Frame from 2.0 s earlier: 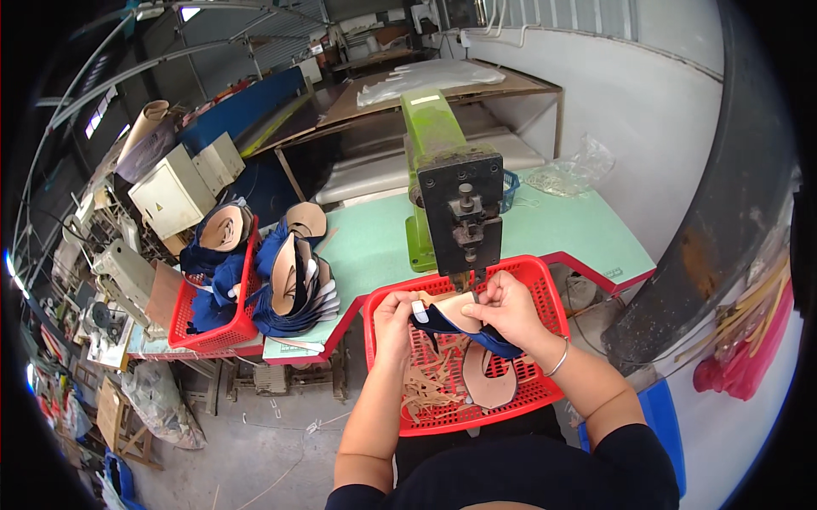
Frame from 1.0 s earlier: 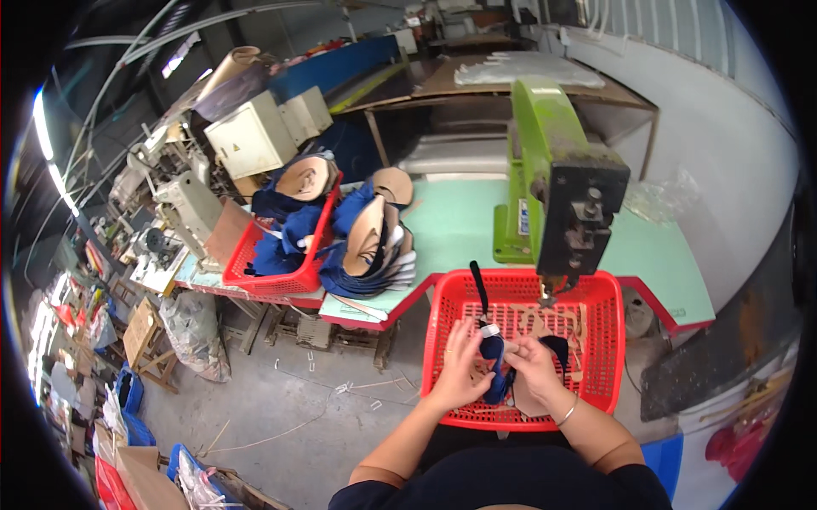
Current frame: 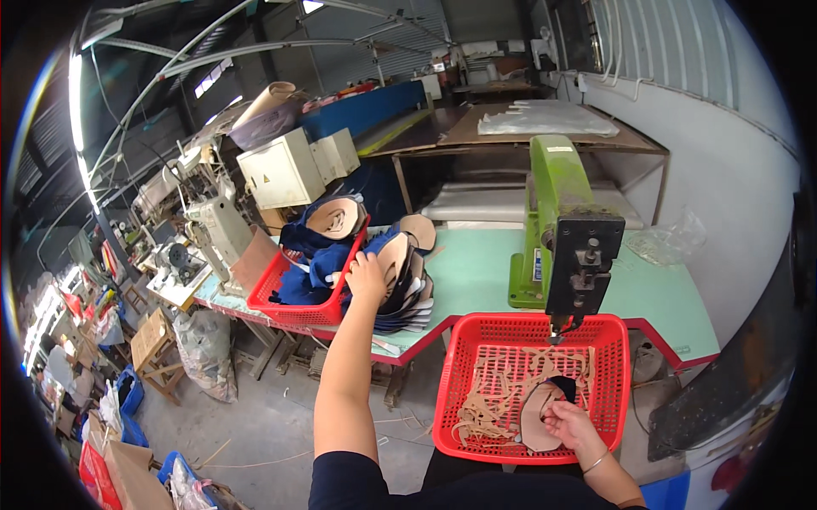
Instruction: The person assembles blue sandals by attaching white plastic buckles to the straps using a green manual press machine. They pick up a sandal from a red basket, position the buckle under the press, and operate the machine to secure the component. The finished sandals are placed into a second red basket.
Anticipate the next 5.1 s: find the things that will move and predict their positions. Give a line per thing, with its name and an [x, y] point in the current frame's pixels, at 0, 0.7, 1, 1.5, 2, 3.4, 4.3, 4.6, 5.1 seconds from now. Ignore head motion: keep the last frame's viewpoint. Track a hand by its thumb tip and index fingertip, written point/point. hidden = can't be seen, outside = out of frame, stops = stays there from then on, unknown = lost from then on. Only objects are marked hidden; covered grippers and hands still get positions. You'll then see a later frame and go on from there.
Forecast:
navy blue sandal upper with tan lining: [544, 411] [564, 404] [533, 376] [510, 399] [514, 396] [548, 393] [571, 371] [570, 367] [557, 365]
left hand: [376, 274]/[369, 257] [510, 385]/[512, 382] [514, 367]/[524, 360] [514, 403]/[510, 390] [515, 407]/[518, 402] [530, 386]/[533, 377] [559, 355]/[555, 362] [556, 348]/[549, 359] [522, 351]/[514, 365]
right hand: [557, 405]/[550, 405] [578, 393]/[584, 377] [535, 417]/[546, 393] [544, 394]/[531, 398] [535, 405]/[523, 405] [555, 382]/[558, 379] [598, 346]/[592, 355] [597, 340]/[591, 352] [574, 341]/[565, 350]

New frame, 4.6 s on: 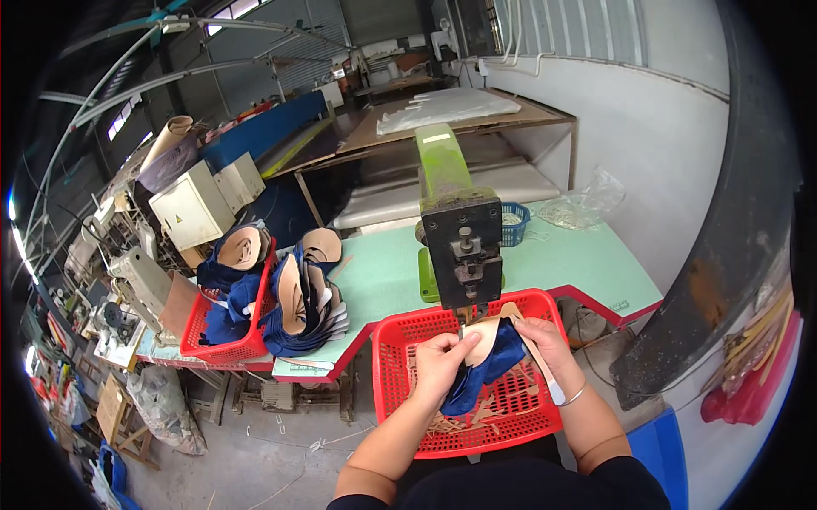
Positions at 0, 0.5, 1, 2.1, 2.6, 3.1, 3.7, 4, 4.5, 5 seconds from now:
navy blue sandal upper with tan lining: [485, 356] [463, 359] [480, 353] [471, 355] [463, 353] [490, 355] [467, 360] [473, 359] [452, 358] [462, 362]
left hand: [474, 337]/[470, 349] [441, 346]/[436, 361] [469, 352]/[466, 351] [469, 354]/[467, 347] [465, 375]/[469, 365] [479, 339]/[475, 340] [447, 347]/[451, 345] [450, 347]/[456, 345] [430, 340]/[440, 343] [435, 347]/[446, 354]
right hand: [519, 319]/[516, 332] [492, 326]/[486, 336] [509, 316]/[505, 321] [502, 332]/[501, 327] [512, 351]/[506, 343] [518, 314]/[513, 319] [492, 322]/[489, 329] [495, 322]/[492, 330] [480, 333]/[478, 337] [484, 327]/[480, 335]

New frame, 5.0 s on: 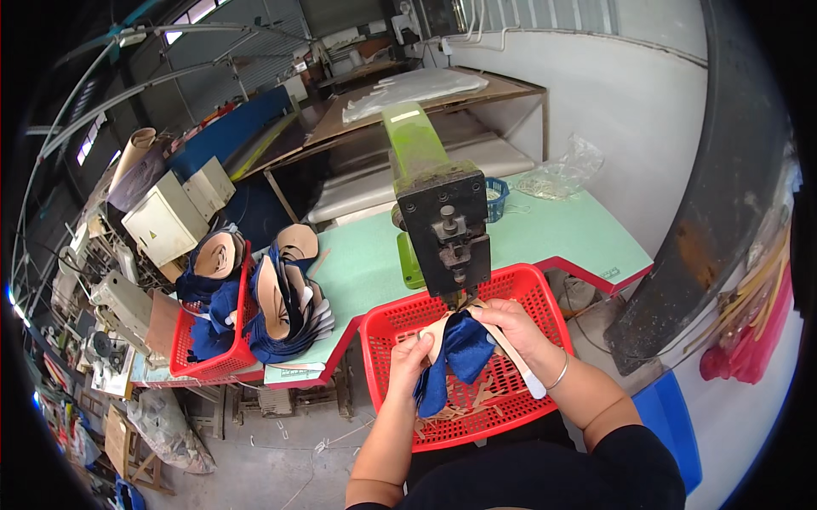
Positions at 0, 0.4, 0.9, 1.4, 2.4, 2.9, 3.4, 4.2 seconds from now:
navy blue sandal upper with tan lining: [456, 348] [446, 348] [448, 354] [458, 345] [462, 353] [473, 348] [476, 338] [479, 334]
left hand: [426, 336]/[438, 341] [419, 326]/[434, 329] [424, 344]/[437, 329] [451, 332]/[441, 320] [446, 330]/[448, 321] [452, 326]/[442, 325] [446, 328]/[437, 329] [474, 385]/[474, 367]
right hand: [474, 309]/[471, 318] [470, 316]/[468, 321] [459, 320]/[462, 322] [474, 316]/[473, 319] [470, 313]/[469, 318] [468, 312]/[471, 306] [491, 316]/[482, 313] [471, 321]/[474, 317]

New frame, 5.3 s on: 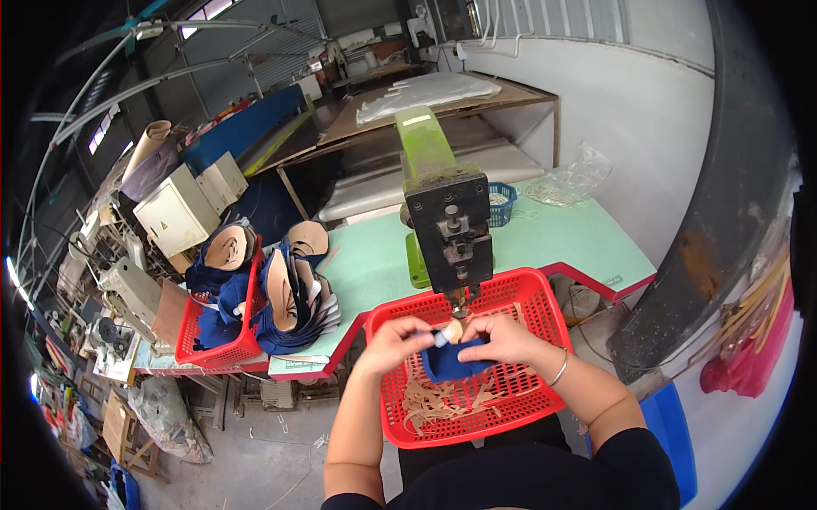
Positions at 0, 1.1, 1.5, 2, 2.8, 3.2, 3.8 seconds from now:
navy blue sandal upper with tan lining: [454, 354] [497, 343] [506, 334] [507, 309] [491, 295] [486, 312] [477, 325]
left hand: [434, 337]/[438, 335] [466, 327]/[469, 328] [466, 328]/[472, 327] [465, 325]/[470, 325] [450, 320]/[456, 319] [446, 302]/[450, 302] [434, 305]/[439, 304]
right hand: [462, 360]/[465, 349] [506, 333]/[499, 328] [509, 321]/[506, 321] [502, 298]/[504, 292] [482, 274]/[476, 267] [496, 296]/[493, 289] [486, 313]/[490, 303]

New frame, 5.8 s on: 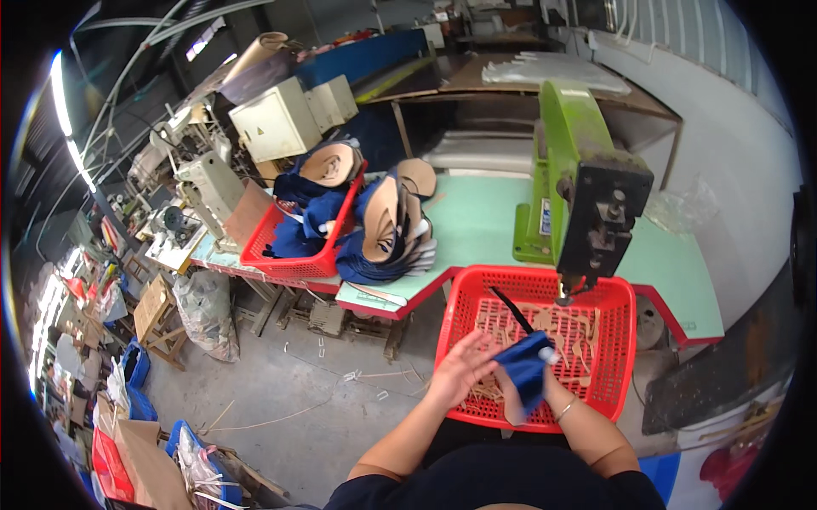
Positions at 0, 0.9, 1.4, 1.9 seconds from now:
navy blue sandal upper with tan lining: [525, 368] [359, 218] [362, 227] [357, 226]
left hand: [473, 362]/[481, 332] [365, 243]/[344, 228] [370, 253]/[351, 249] [372, 254]/[347, 253]
right hand: [513, 353]/[509, 345] [509, 353]/[499, 354] [644, 270]/[641, 271] [612, 256]/[611, 254]

